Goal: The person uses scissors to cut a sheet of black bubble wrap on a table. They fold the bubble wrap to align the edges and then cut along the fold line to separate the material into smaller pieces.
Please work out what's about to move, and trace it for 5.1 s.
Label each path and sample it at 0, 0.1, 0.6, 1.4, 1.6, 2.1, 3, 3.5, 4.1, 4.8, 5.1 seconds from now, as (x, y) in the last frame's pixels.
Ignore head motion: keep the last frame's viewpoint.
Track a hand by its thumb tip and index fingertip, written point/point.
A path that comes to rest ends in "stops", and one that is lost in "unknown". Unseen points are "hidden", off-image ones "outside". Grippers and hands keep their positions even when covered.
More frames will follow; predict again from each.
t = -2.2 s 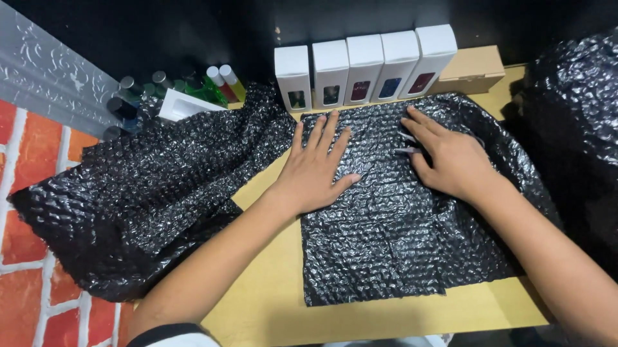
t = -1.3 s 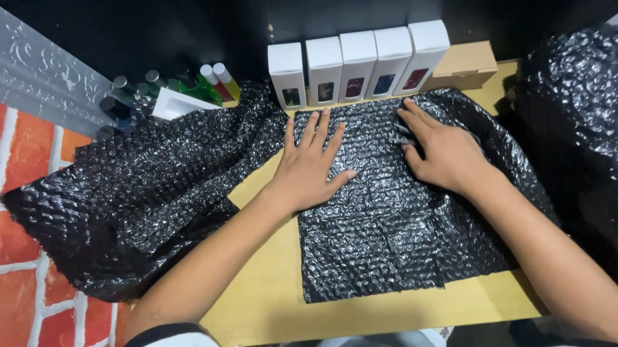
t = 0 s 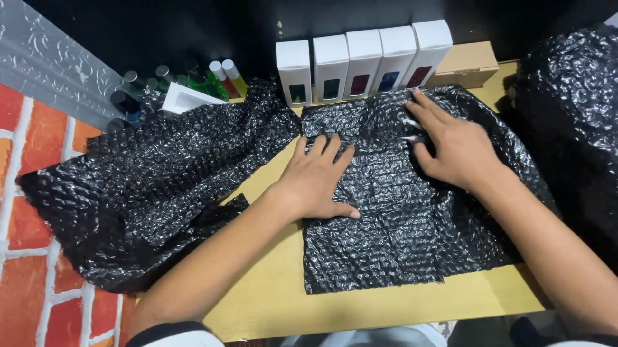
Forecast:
black-handled scissors: (417, 134) (420, 144) (392, 194) (394, 198) (393, 199) (390, 199) (391, 207) (391, 208) (393, 207) (390, 211) (398, 211)
large black bubble wrap sheet: (468, 210) (468, 211) (470, 167) (470, 170) (471, 171) (471, 174) stops
left hand: (358, 216)/(350, 150) (358, 216)/(350, 150) (358, 216)/(351, 150) (349, 222)/(355, 158) (335, 245)/(350, 184) (330, 250)/(346, 187) (327, 269)/(345, 187) (322, 279)/(345, 186) (320, 281)/(345, 185) (346, 272)/(365, 210) (339, 274)/(364, 212)
right hand: (417, 148)/(408, 107) (420, 148)/(407, 116) (380, 202)/(372, 175) (372, 218)/(370, 177) (373, 216)/(371, 176) (379, 212)/(370, 177) (388, 255)/(379, 191) (399, 270)/(380, 196) (398, 265)/(376, 196) (400, 268)/(380, 198) (396, 252)/(384, 198)

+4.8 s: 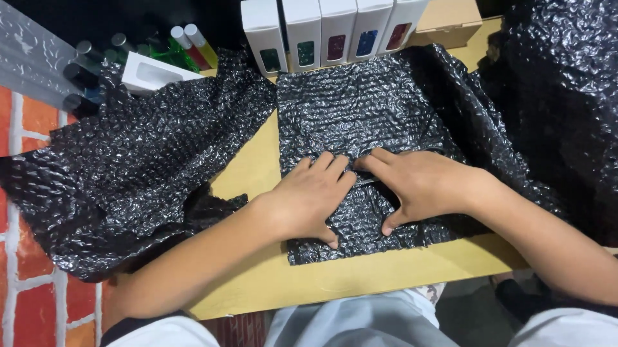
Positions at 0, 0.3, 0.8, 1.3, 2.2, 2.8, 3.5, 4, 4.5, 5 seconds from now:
black-handled scissors: (373, 179) (380, 179) (404, 128) (413, 131) (377, 175) (367, 162) (380, 174) (383, 174) (386, 174) (412, 173)
cut piece of black bubble wrap: (350, 159) (350, 158) (351, 159) (350, 158) (347, 155) (347, 154) (343, 155) (346, 154) (341, 150) (341, 148)
left hand: (331, 244)/(347, 181) (324, 247)/(347, 183) (329, 251)/(347, 188) (327, 252)/(347, 186) (330, 253)/(354, 180) (327, 249)/(347, 185) (326, 253)/(349, 181) (343, 230)/(361, 224) (380, 243)/(410, 237) (380, 244)/(409, 236)
right hand: (384, 236)/(362, 168) (379, 220)/(365, 167) (430, 142)/(389, 103) (439, 159)/(426, 126) (402, 192)/(373, 181) (385, 186)/(375, 143) (386, 214)/(346, 168) (402, 212)/(348, 176) (400, 213)/(348, 175) (424, 211)/(378, 168)

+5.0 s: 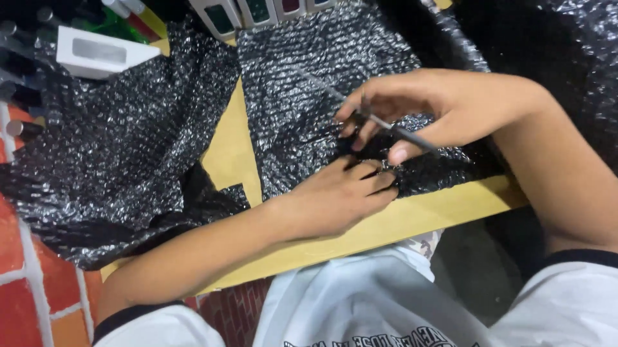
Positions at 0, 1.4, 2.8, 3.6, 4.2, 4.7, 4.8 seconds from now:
black-handled scissors: (377, 120) (457, 175) (430, 226) (422, 227) stops
large black bubble wrap sheet: (410, 60) (410, 60) (421, 104) stops
left hand: (361, 203)/(389, 192) (373, 209)/(390, 197) (375, 194)/(394, 192) (380, 199)/(396, 195) stops
right hand: (392, 159)/(342, 121) (467, 212)/(411, 170) (430, 240)/(416, 251) (417, 238)/(413, 251) (416, 241)/(416, 254) stops

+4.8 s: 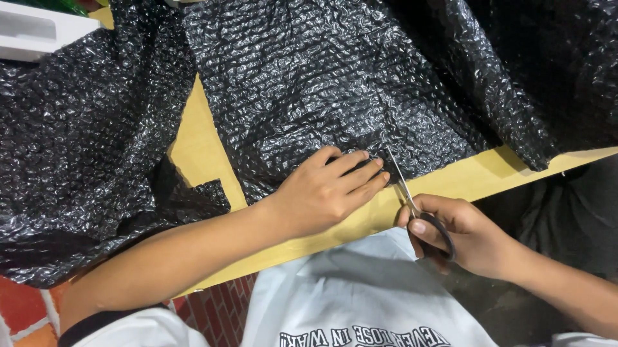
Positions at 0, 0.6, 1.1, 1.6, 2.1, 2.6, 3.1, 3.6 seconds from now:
black-handled scissors: (413, 209) (482, 174) (404, 149) (401, 154) (407, 151) (408, 135) (270, 136) (253, 128)
cut piece of black bubble wrap: (288, 92) (285, 93) (272, 87) (206, 88) (54, 113) (15, 123) (16, 129) outside
large black bubble wrap sheet: (420, 79) (412, 84) (397, 71) (378, 61) (346, 71) (340, 72) (256, 62) (267, 49)
left hand: (366, 183)/(382, 178) (368, 178)/(372, 175) (355, 167)/(352, 176) (334, 130)/(311, 49) (227, 122)/(215, 124) (92, 124)/(108, 117) (114, 117)/(111, 105) (146, 99)/(145, 116)
right hand: (411, 224)/(405, 231) (463, 225)/(468, 204) (395, 179)/(387, 130) (392, 177)/(388, 140) (397, 175)/(392, 143) (407, 164)/(395, 125) (274, 151)/(270, 117) (260, 138)/(251, 109)

